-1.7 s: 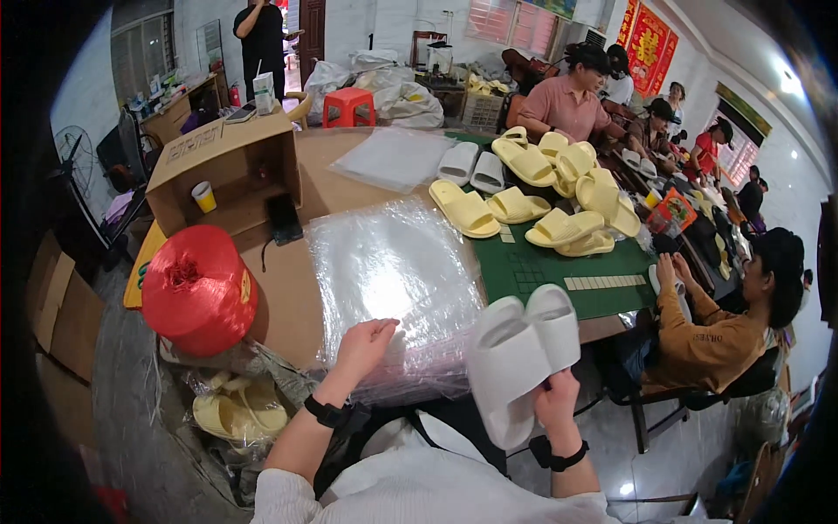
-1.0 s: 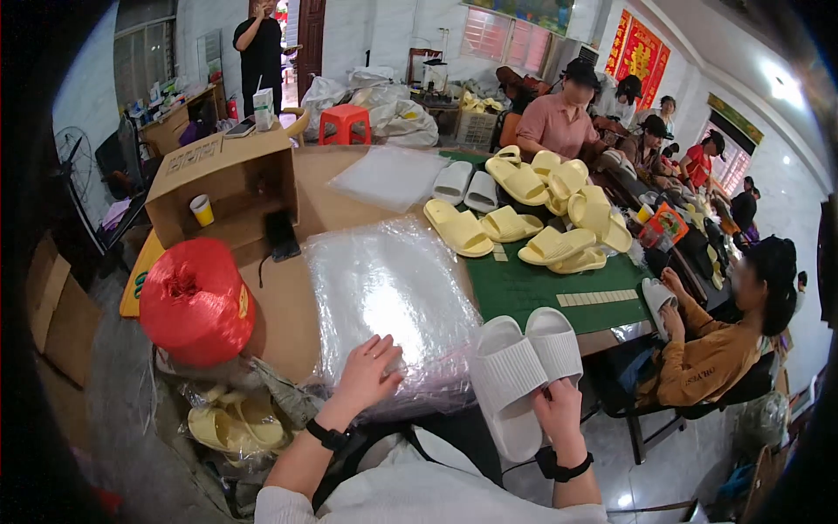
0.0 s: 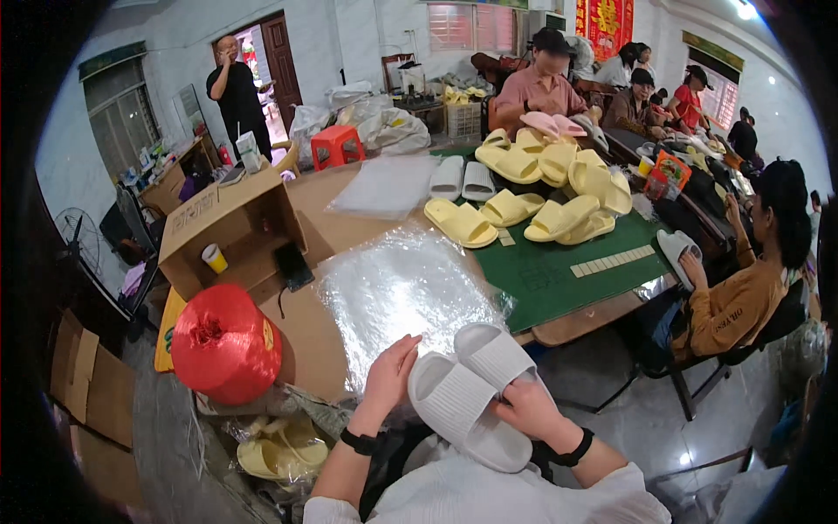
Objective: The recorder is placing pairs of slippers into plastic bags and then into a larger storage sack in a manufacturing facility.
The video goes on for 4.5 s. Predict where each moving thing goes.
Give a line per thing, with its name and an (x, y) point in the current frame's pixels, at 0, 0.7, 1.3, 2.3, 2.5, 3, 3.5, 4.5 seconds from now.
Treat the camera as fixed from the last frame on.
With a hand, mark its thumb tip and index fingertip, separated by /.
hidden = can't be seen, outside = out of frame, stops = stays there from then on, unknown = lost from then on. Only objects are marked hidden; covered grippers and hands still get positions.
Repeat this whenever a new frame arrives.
pair of white slippers: (474, 390) (423, 321) (407, 306) (413, 312) (413, 312) (409, 313) (410, 305) (410, 305)
clear plastic bag: (409, 301) (413, 304) (409, 310) (412, 316) (415, 319) (410, 316) (412, 309) (412, 309)
left hand: (414, 353)/(419, 340) (441, 380)/(456, 363) (398, 392)/(391, 359) (379, 408)/(394, 395) (370, 395)/(378, 393) (361, 354)/(364, 363) (385, 357)/(376, 333) (396, 358)/(358, 336)
right hand: (493, 406)/(502, 398) (434, 343)/(434, 337) (412, 321)/(421, 298) (502, 368)/(496, 363) (506, 347)/(502, 347) (484, 326)/(487, 302) (419, 372)/(414, 340) (446, 345)/(461, 315)

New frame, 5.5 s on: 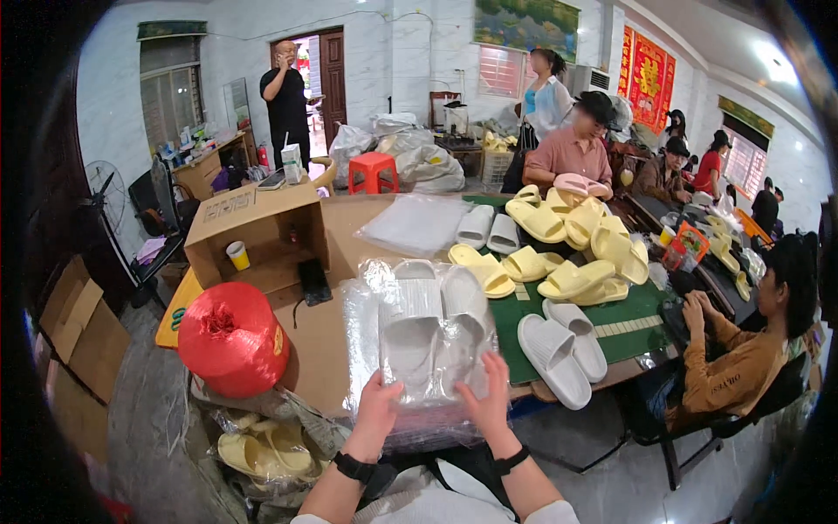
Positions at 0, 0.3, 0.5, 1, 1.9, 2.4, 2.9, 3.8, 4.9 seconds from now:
pair of white slippers: (432, 330) (435, 354) (431, 358) (346, 410) (271, 457) hidden hidden hidden hidden
clear plastic bag: (429, 334) (433, 354) (427, 356) (348, 408) (278, 459) hidden hidden hidden hidden
left hand: (399, 386)/(394, 361) (385, 404)/(389, 387) (391, 421)/(390, 403) (312, 464)/(308, 440) (279, 483)/(272, 470) (319, 443)/(328, 445) (310, 406)/(318, 407) (411, 433)/(408, 398) (420, 422)/(422, 394)
right hand: (456, 385)/(484, 355) (462, 401)/(470, 376) (443, 409)/(449, 392) (393, 470)/(391, 440) (340, 477)/(337, 465) (333, 471)/(326, 460) (350, 473)/(345, 464) (568, 356)/(581, 334) (559, 338)/(559, 338)

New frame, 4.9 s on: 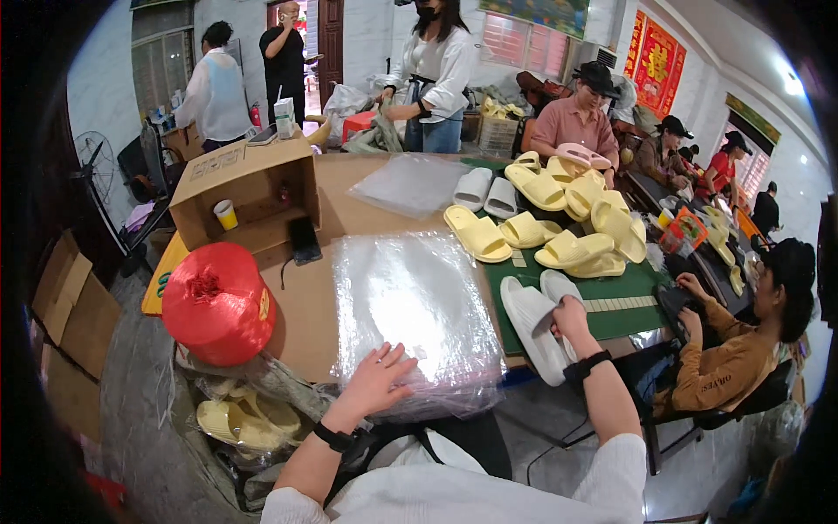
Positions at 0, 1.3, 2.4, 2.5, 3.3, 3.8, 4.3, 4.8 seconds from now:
pair of white slippers: (543, 321) (550, 322) (452, 361) (439, 340) (413, 316) (413, 316) (412, 319) (415, 310)
left hand: (412, 390)/(414, 361) (411, 370)/(413, 354) (443, 391)/(461, 363) (450, 400)/(470, 371) (351, 372)/(346, 378) (370, 387)/(368, 394) (348, 376)/(354, 381) (358, 373)/(363, 368)
right hand: (556, 310)/(555, 310) (558, 321)/(560, 327) (465, 379)/(473, 376) (449, 350)/(456, 347) (477, 415)/(474, 418) (480, 358)/(483, 364) (489, 352)/(483, 353) (496, 351)/(492, 348)

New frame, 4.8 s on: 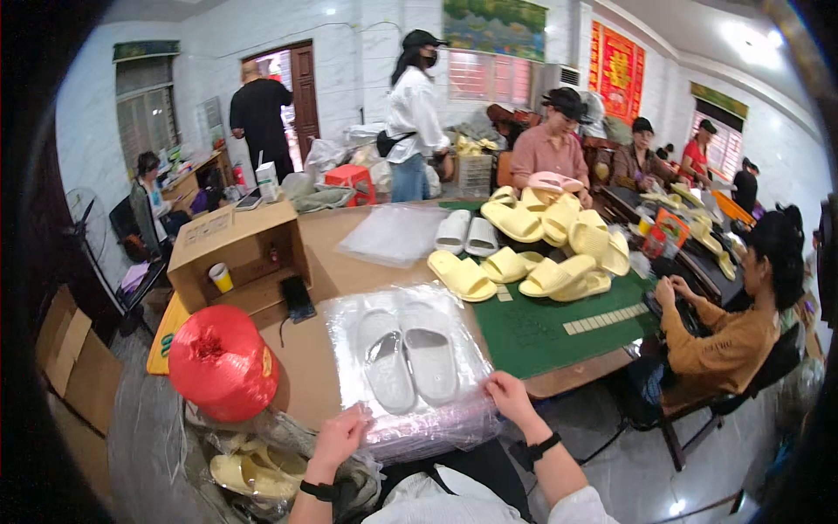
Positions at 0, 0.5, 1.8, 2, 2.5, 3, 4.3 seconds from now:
pair of white slippers: (407, 355) (407, 353) (407, 353) (406, 348) (412, 342) (426, 354) (285, 472)
clear plastic bag: (410, 362) (408, 358) (408, 358) (408, 354) (412, 350) (429, 357) (292, 475)
left hand: (360, 420)/(365, 415) (398, 412)/(386, 379) (397, 395)/(364, 377) (391, 380)/(370, 375) (394, 380)/(393, 374) (405, 417)/(396, 390) (292, 475)/(277, 466)
right hand: (490, 383)/(486, 381) (437, 390)/(440, 361) (427, 397)/(444, 364) unknown

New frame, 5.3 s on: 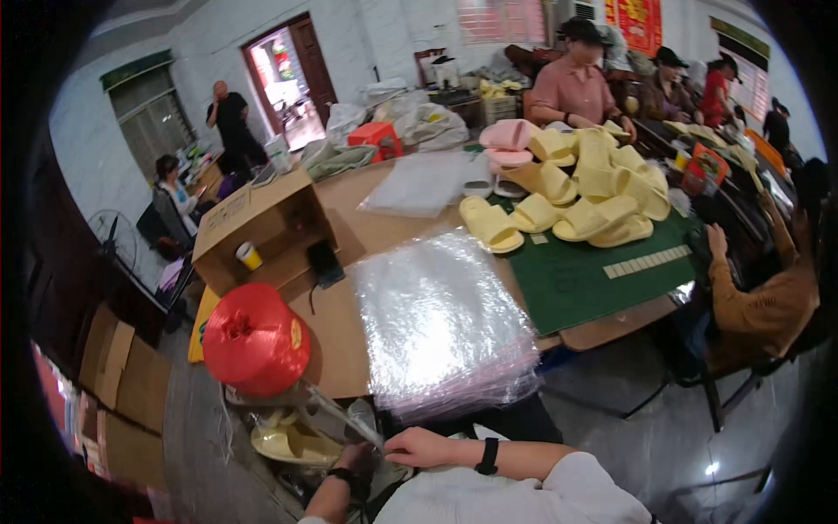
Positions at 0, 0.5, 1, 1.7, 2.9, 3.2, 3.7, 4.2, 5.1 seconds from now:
pair of yellow slippers: (512, 220) (512, 220) (487, 222) (502, 249) (511, 269) (505, 269) (501, 278) (450, 317) (458, 311)
left hand: (366, 462)/(363, 457) (340, 425)/(325, 407) (418, 380)/(407, 351) (420, 379)/(409, 349) (419, 379)/(408, 351) stops
right hand: (379, 469)/(386, 462) (411, 374)/(407, 364) (480, 263)/(476, 250) (524, 301)/(524, 291) (503, 283)/(509, 236) (490, 283)/(494, 240) (486, 278)/(502, 264) (438, 305)/(447, 288) (451, 308)/(464, 308)

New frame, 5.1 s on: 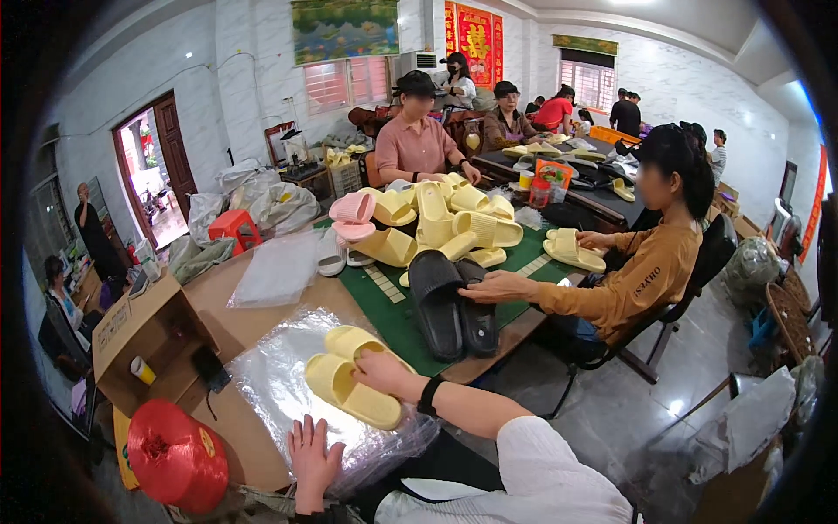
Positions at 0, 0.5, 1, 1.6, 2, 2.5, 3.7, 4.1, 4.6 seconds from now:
pair of yellow slippers: (357, 377) (397, 420) (392, 433) (391, 434) (393, 434) (396, 430) (410, 420) (454, 387) (408, 447)
left hand: (341, 447)/(320, 423) (342, 446)/(320, 423) (344, 449)/(321, 423) (342, 448)/(320, 425) (364, 468)/(331, 430) (362, 464)/(339, 431) (347, 454)/(342, 436) (328, 429)/(329, 414) (355, 440)/(353, 418)
right hand: (352, 376)/(364, 373) (407, 419)/(409, 415) (405, 435)/(406, 431) (404, 437)/(401, 429) (407, 438)/(405, 429) (411, 433)/(409, 425) (420, 422)/(411, 411) (454, 401)/(450, 387) (408, 454)/(419, 448)

